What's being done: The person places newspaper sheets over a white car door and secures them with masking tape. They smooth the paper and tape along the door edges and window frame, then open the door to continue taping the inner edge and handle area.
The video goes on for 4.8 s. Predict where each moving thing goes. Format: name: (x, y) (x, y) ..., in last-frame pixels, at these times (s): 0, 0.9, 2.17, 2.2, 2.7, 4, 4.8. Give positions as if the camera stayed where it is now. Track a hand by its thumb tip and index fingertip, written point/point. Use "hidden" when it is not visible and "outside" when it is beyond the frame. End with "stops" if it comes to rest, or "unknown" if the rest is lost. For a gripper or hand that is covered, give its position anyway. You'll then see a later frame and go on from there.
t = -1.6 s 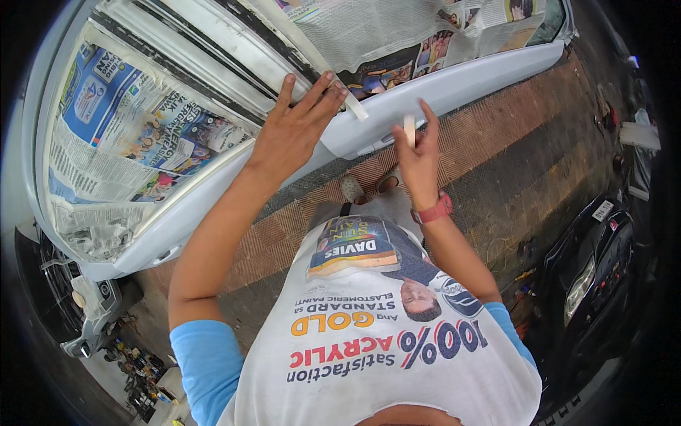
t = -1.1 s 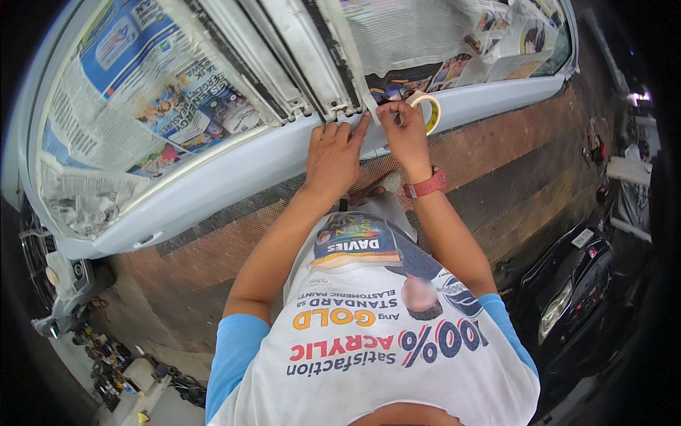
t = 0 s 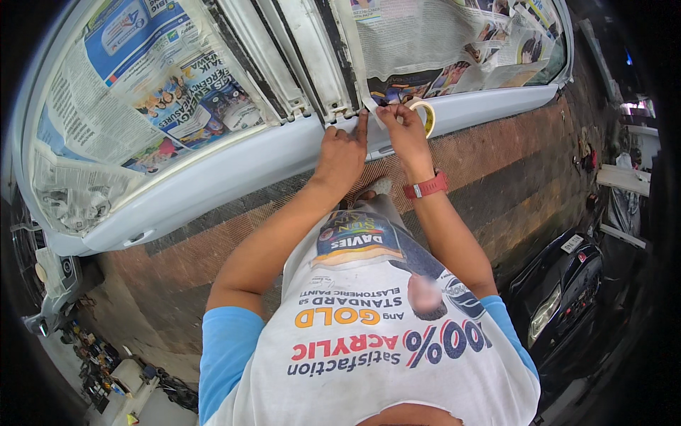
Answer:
masking tape roll: (420, 119) (426, 117) (425, 119) (426, 119) (420, 121) (425, 160) (453, 168)
left hand: (358, 144)/(361, 113) (367, 153)/(363, 114) (362, 158)/(365, 135) (359, 160)/(363, 137) (325, 119)/(357, 100) (332, 123)/(362, 109) (358, 86)/(421, 84)
right hand: (376, 109)/(378, 116) (364, 104)/(380, 116) (369, 106)/(383, 117) (368, 107)/(383, 118) (362, 112)/(375, 114) (405, 150)/(400, 138) (430, 162)/(426, 157)

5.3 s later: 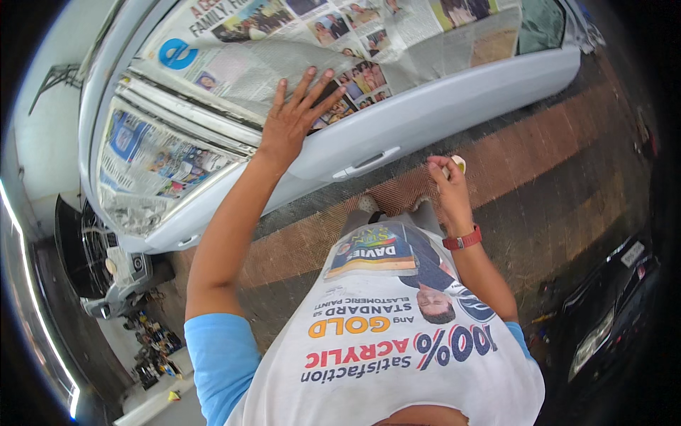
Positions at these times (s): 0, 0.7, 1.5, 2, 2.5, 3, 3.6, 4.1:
masking tape roll: (455, 166) (476, 160) (488, 163) (455, 138) (233, 105) (253, 113) (276, 163) (167, 74)
torn strip of masking tape: hidden hidden hidden hidden hidden (211, 122) (152, 108) (192, 206)
left hand: (294, 115)/(345, 92) (304, 109)/(350, 86) (186, 65)/(143, 52) (184, 60)/(151, 51) (239, 123)/(226, 90) (177, 121)/(174, 125) (125, 131)/(127, 138) (155, 167)/(145, 156)
right hand: (429, 164)/(426, 161) (453, 159)/(451, 157) (468, 159)/(467, 159) (434, 144)/(433, 140) (249, 135)/(221, 66) (249, 127)/(245, 102) (273, 205)/(254, 200) (173, 164)/(171, 131)

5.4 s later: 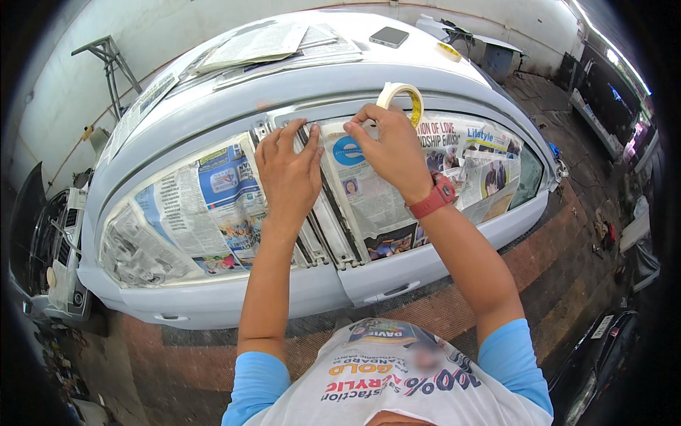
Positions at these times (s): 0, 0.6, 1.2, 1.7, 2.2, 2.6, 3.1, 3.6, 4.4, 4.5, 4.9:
masking tape roll: (401, 104) (383, 100) (382, 99) (393, 104) (404, 99) (404, 97) (420, 105) (438, 112) (433, 109) (433, 109) (452, 123)
torn strip of masking tape: (338, 126) (321, 124) (320, 123) (327, 123) (336, 119) (335, 120) (347, 121) (374, 114) (382, 115) (387, 115) (401, 112)
left hand: (318, 151)/(318, 132) (315, 133)/(285, 126) (310, 129)/(279, 120) (305, 128)/(280, 116) (306, 129)/(294, 110) (306, 128)/(294, 111) (325, 121)/(297, 91) (347, 115)/(328, 73) (355, 113)/(342, 70) (367, 112)/(355, 68) (380, 111)/(370, 67)
right hand: (347, 127)/(356, 125) (330, 124)/(339, 122) (329, 122)/(340, 121) (344, 125)/(354, 126) (355, 117)/(369, 118) (354, 116)/(368, 117) (365, 123)/(380, 126) (391, 118)/(398, 124) (388, 115)/(398, 121) (387, 115)/(398, 120) (403, 121)/(412, 122)

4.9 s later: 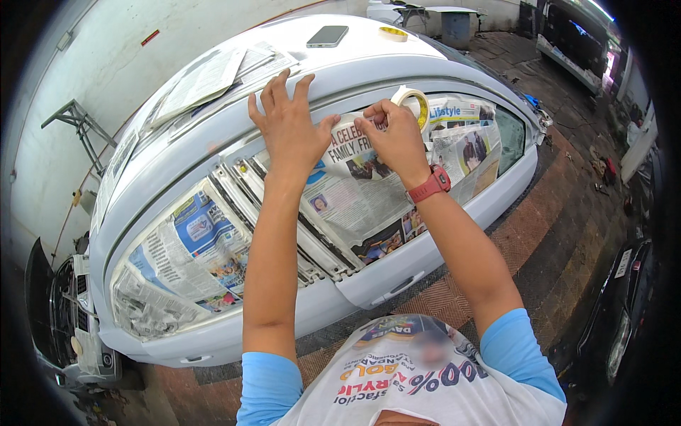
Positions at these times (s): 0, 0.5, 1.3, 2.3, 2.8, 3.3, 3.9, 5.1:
masking tape roll: (410, 109) (407, 101) (405, 98) (464, 259) (473, 259) (490, 211) (470, 88) hidden
torn strip of masking tape: (343, 119) (345, 119) (341, 120) (283, 155) stops
left hand: (332, 118)/(308, 78) (332, 117)/(311, 76) (332, 119)/(315, 80) (330, 123)/(300, 87) (469, 265)/(467, 243) (420, 192)/(416, 192) (342, 126)/(333, 132) (339, 126)/(331, 132)
right hand: (358, 121)/(368, 120) (360, 115)/(368, 116) (358, 114)/(367, 114) (455, 267)/(466, 248) (470, 277)/(477, 241) (490, 217)/(484, 208) (459, 88)/(467, 94) (459, 90)/(463, 89)

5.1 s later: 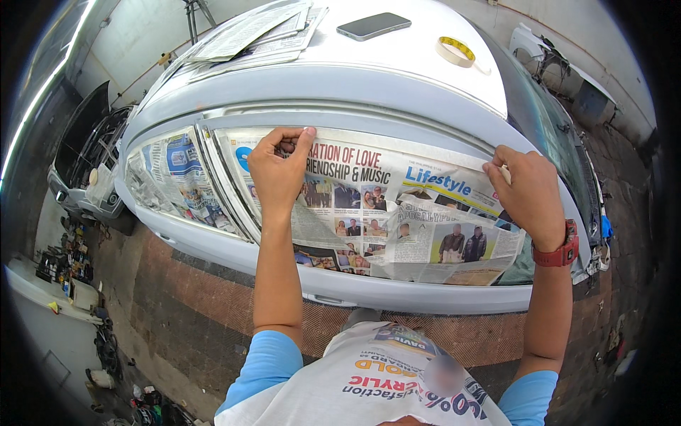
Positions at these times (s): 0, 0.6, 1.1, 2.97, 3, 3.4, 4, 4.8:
masking tape roll: hidden hidden hidden hidden hidden hidden (548, 195) (534, 185)
left hand: (310, 132)/(304, 133) (287, 134)/(281, 142) (339, 161)/(316, 124) (391, 172)/(356, 134) (393, 172)/(357, 134) (411, 176)/(380, 134) (344, 137)/(320, 69) (396, 143)/(410, 69)
right hand: (490, 167)/(499, 168) (490, 167)/(500, 168) (491, 170)/(501, 173) (496, 174)/(505, 175) (496, 174)/(505, 174) (499, 175)/(504, 175) (497, 178)/(499, 181) (497, 186)/(499, 184)

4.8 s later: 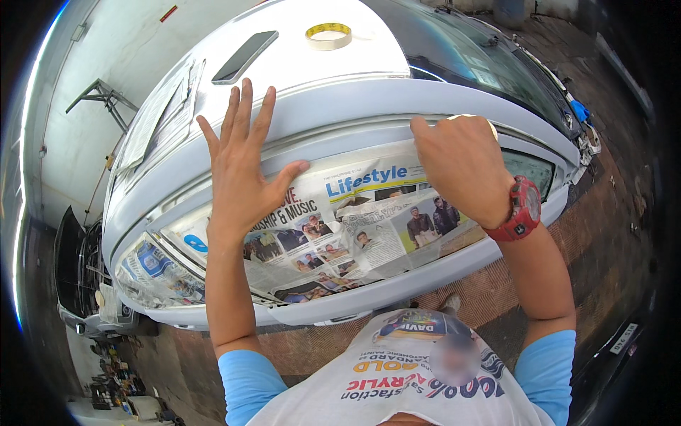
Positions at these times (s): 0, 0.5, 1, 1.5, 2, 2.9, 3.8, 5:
masking tape roll: (473, 127) (471, 129) (506, 155) hidden hidden hidden hidden (528, 153)
left hand: (307, 165)/(276, 90) (344, 158)/(328, 76) (338, 156)/(321, 75) (353, 157)/(343, 74) (365, 154)/(372, 74) (369, 155)/(379, 79) (376, 153)/(380, 77) unknown
right hand: (434, 149)/(435, 146) (429, 151)/(431, 145) (490, 160)/(491, 151) (475, 144)/(483, 142) (474, 143)/(483, 140) (480, 142)/(484, 144) (477, 145)/(487, 145) (476, 153)/(478, 152)

